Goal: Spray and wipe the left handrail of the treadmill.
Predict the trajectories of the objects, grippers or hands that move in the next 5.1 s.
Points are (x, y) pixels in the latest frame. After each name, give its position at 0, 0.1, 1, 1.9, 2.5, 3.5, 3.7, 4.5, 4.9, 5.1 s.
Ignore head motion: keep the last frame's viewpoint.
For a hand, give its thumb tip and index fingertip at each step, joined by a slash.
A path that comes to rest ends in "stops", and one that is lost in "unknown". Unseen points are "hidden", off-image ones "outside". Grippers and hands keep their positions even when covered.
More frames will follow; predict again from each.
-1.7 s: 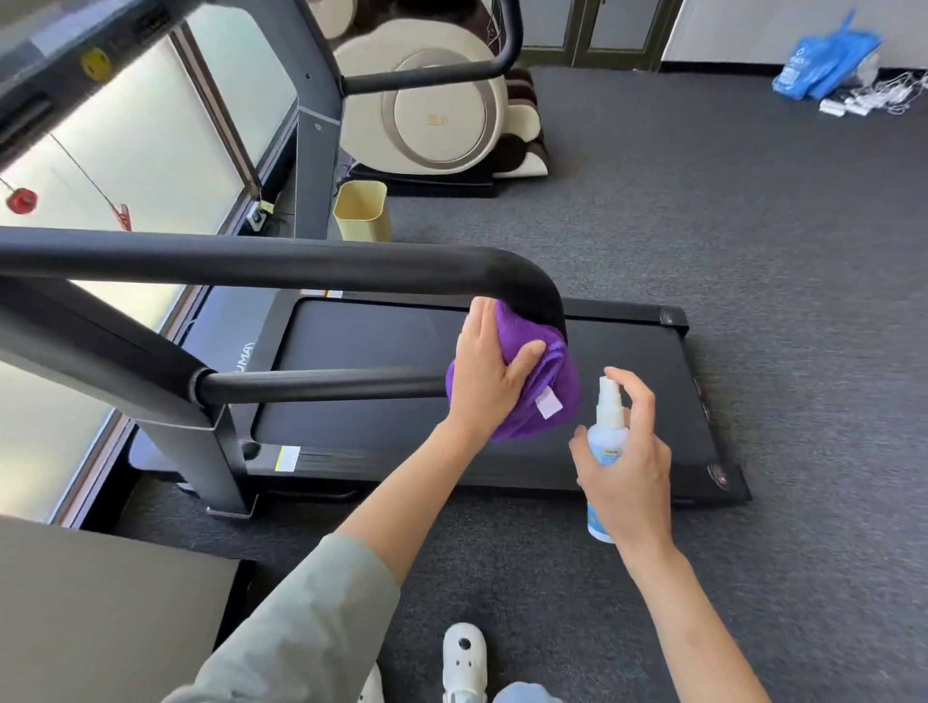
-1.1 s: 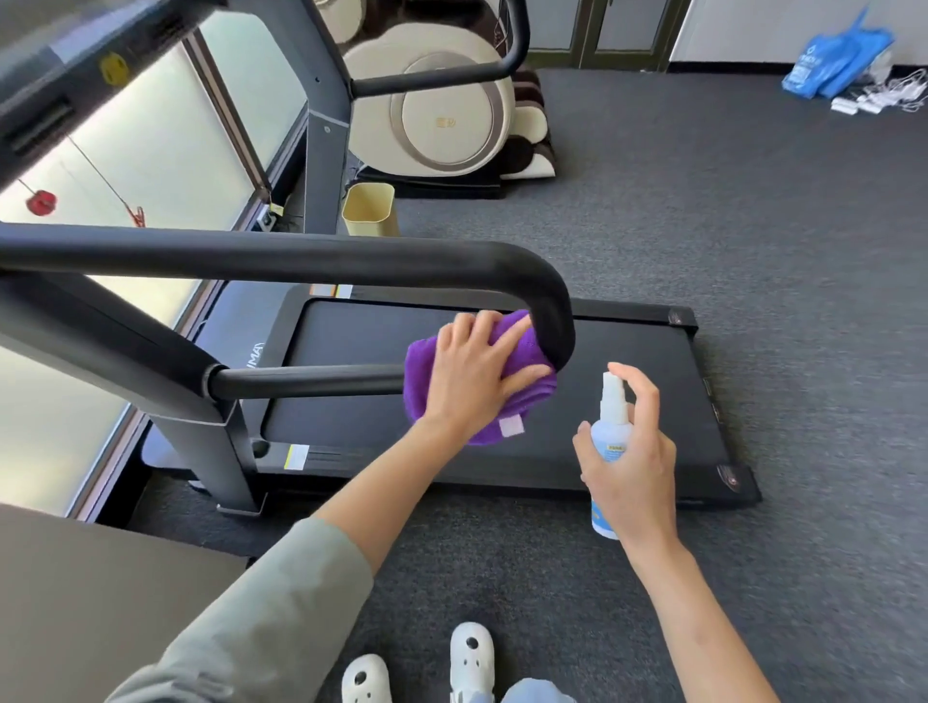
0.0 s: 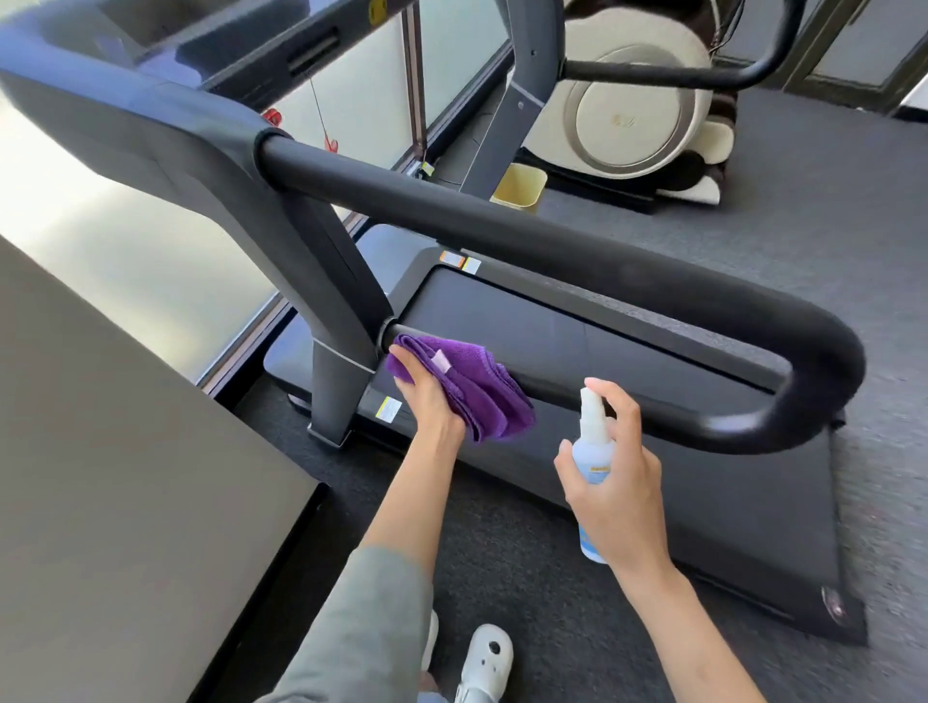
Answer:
purple cleaning cloth: (464, 386) (464, 383) (484, 385) (511, 394) (638, 440) (764, 481) (735, 464) (668, 476) (550, 351) (501, 306)
white spray bottle with blue label: (594, 471) (592, 469) (580, 437) (659, 496) (823, 540) (888, 431) (903, 405) (775, 329) (823, 266) (914, 152)
left hand: (400, 341)/(418, 345) (404, 329)/(425, 342) (435, 332)/(439, 354) (470, 338)/(471, 363) (584, 381)/(620, 385) (691, 421)/(736, 414) (666, 426)/(698, 405) (614, 437)/(629, 410) (470, 300)/(532, 282) (413, 239)/(467, 228)
right hand: (562, 448)/(584, 389) (560, 448)/(580, 389) (555, 415)/(575, 359) (625, 468)/(652, 413) (760, 525)/(787, 464) (826, 424)/(865, 369) (851, 401)/(878, 344) (734, 329)/(753, 270) (755, 257)/(824, 176) (815, 147)/outside

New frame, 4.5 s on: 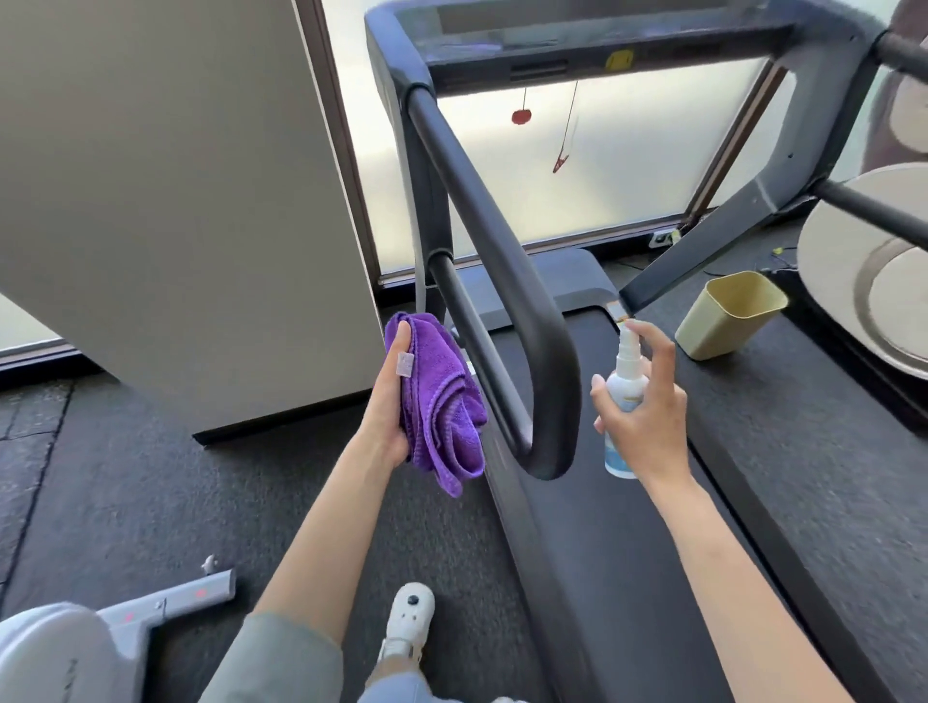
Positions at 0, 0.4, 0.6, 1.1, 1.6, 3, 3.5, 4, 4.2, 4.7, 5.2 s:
purple cleaning cloth: (436, 400) (453, 285) (456, 246) (439, 200) (432, 189) (483, 300) (488, 390) (480, 261) (473, 252) (466, 239) (469, 220)
white spray bottle with blue label: (625, 400) (651, 340) (668, 229) (553, 140) (566, 153) (645, 279) (709, 404) (653, 313) (634, 280) (607, 224) (683, 83)
left hand: (409, 327)/(453, 345) (421, 214)/(477, 238) (425, 167)/(475, 188) (417, 117)/(452, 140) (417, 102)/(451, 127) (473, 189)/(512, 224) (484, 278)/(488, 299) (538, 188)/(494, 174) (530, 187)/(489, 164) (517, 195)/(487, 158) (536, 224)/(461, 195)
right hand: (598, 379)/(625, 328) (628, 315)/(673, 253) (640, 209)/(705, 105) (534, 132)/(567, 20) (540, 139)/(577, 39) (604, 249)/(649, 166) (658, 362)/(716, 288) (614, 276)/(658, 203) (601, 246)/(642, 170) (573, 207)/(603, 134) (616, 99)/outside

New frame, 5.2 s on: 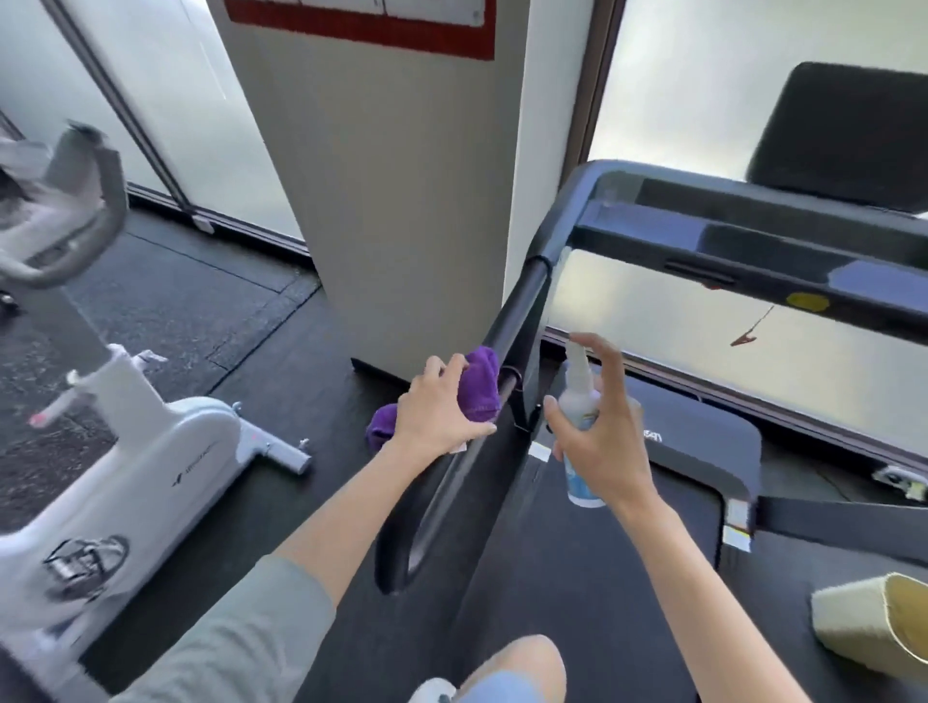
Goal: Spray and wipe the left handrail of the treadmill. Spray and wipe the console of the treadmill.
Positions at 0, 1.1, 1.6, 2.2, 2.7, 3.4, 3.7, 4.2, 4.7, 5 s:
purple cleaning cloth: (447, 394) (432, 434) (443, 431) (477, 381) (460, 407) (428, 472) (471, 389) (519, 299) (496, 349) (528, 279)
white spray bottle with blue label: (581, 425) (564, 275) (549, 292) (556, 292) (542, 296) (564, 278) (575, 271) (612, 252) (611, 255) (655, 223)
left hand: (491, 425)/(461, 372) (467, 400)/(418, 371) (466, 388)/(421, 395) (504, 333)/(467, 349) (478, 349)/(441, 374) (456, 430)/(404, 437) (498, 345)/(458, 351) (546, 262)/(509, 258) (522, 309)/(485, 313) (548, 243)/(517, 246)
right hand: (549, 396)/(569, 340) (535, 286)/(517, 241) (522, 305)/(500, 265) (528, 306)/(508, 264) (517, 304)/(496, 267) (538, 286)/(520, 248) (550, 278)/(535, 240) (588, 258)/(580, 216) (587, 257)/(579, 217) (635, 221)/(637, 181)

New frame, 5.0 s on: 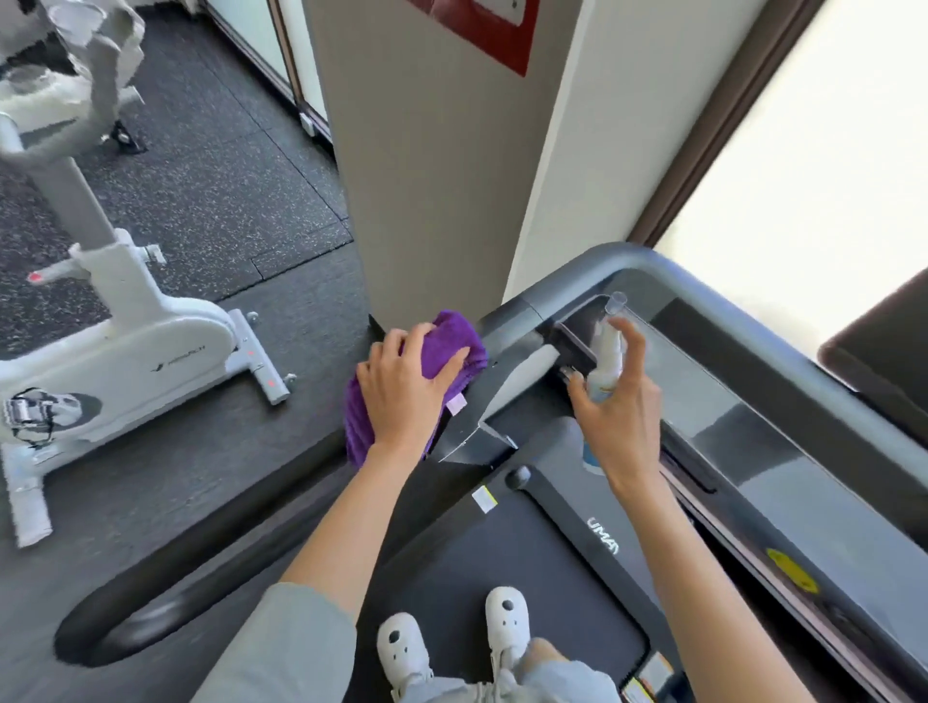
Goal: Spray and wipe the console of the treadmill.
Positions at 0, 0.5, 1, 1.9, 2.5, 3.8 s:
purple cleaning cloth: (415, 386) (455, 362) (489, 330) (499, 328) (545, 294) (514, 319)
white spray bottle with blue label: (603, 393) (632, 360) (673, 356) (635, 316) (683, 327) (673, 345)
left hand: (459, 352)/(427, 337) (494, 334)/(466, 317) (528, 310)/(501, 290) (541, 323)/(513, 291) (594, 284)/(569, 247) (557, 327)/(551, 278)
right hand: (583, 375)/(606, 326) (620, 350)/(631, 300) (655, 344)/(678, 294) (628, 304)/(646, 263) (657, 312)/(697, 266) (644, 327)/(688, 285)

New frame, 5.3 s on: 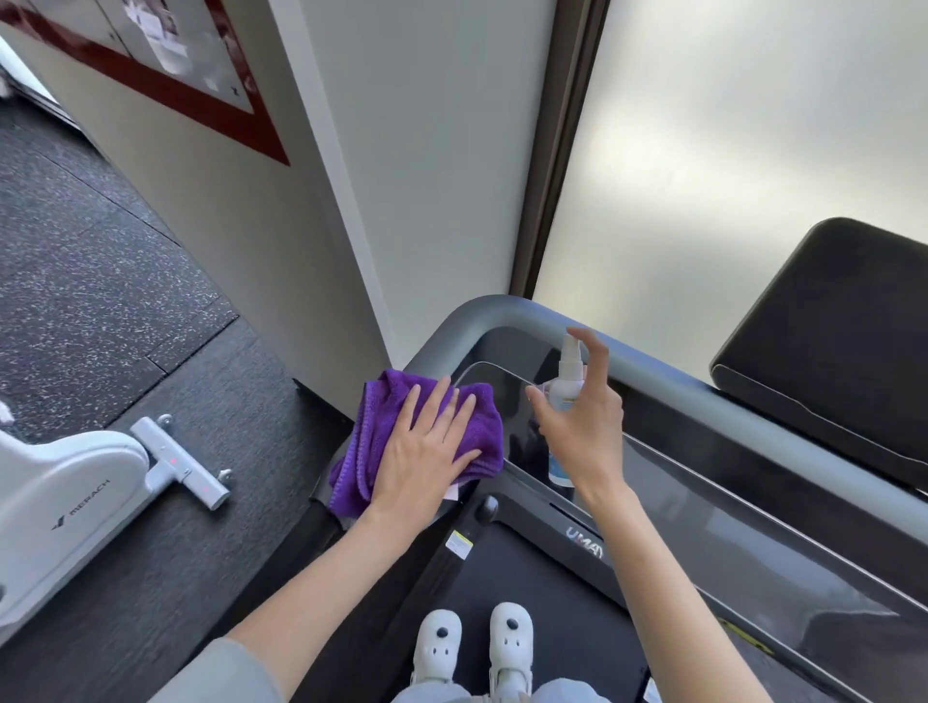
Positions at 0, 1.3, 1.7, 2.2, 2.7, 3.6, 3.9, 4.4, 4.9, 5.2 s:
purple cleaning cloth: (416, 439) (503, 375) (473, 418) (403, 376) (380, 382) (434, 421) (457, 444) (487, 452) (567, 478) (584, 468)
white spray bottle with blue label: (566, 407) (629, 420) (642, 435) (559, 394) (489, 384) (649, 517) (658, 559) (703, 587) (811, 660) (810, 656)
left hand: (474, 446)/(459, 393) (568, 370)/(560, 315) (516, 435)/(522, 384) (433, 335)/(420, 309) (407, 341)/(397, 315) (471, 390)/(469, 358) (498, 414)/(496, 380) (530, 418)/(525, 384) (620, 451)/(616, 412) (642, 486)/(629, 423)
right hand: (532, 386)/(568, 332) (601, 402)/(641, 349) (613, 414)/(655, 361) (530, 382)/(556, 323) (475, 386)/(477, 323) (622, 481)/(668, 430) (645, 530)/(676, 473) (686, 557)/(722, 497) (785, 613)/(844, 571) (793, 615)/(850, 563)

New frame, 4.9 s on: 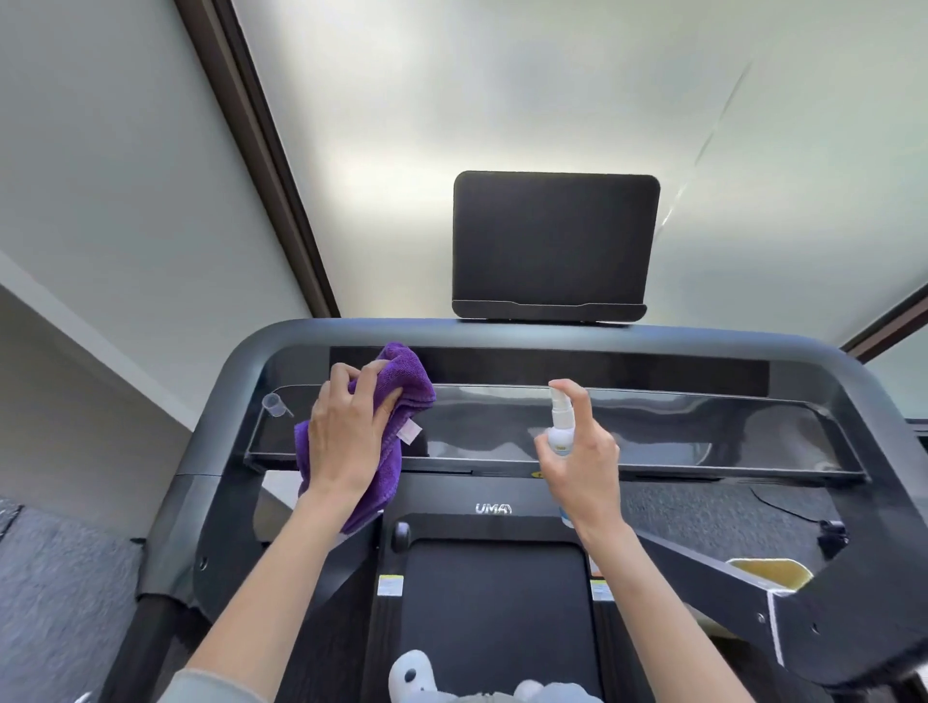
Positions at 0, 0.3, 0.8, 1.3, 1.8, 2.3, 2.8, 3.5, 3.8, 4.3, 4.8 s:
purple cleaning cloth: (365, 432) (389, 422) (384, 422) (448, 413) (460, 423) (459, 423) (459, 423) (373, 417) (356, 416) (355, 416) (403, 413)
white spray bottle with blue label: (563, 452) (565, 451) (605, 457) (653, 462) (702, 478) (751, 467) (742, 467) (570, 432) (558, 437) (553, 440) (551, 440)
left hand: (392, 389)/(379, 364) (434, 411)/(408, 371) (423, 426)/(403, 376) (479, 417)/(469, 361) (504, 425)/(494, 369) (503, 428)/(494, 370) (505, 427)/(494, 370) (422, 408)/(375, 360) (391, 405)/(360, 356) (392, 401)/(356, 362) (440, 403)/(402, 354)
right hand: (544, 435)/(547, 384) (550, 434)/(553, 379) (589, 439)/(599, 390) (638, 438)/(656, 386) (691, 456)/(714, 415) (748, 451)/(783, 413) (732, 448)/(765, 414) (552, 414)/(561, 362) (540, 420)/(546, 369) (535, 426)/(538, 377) (531, 425)/(533, 372)

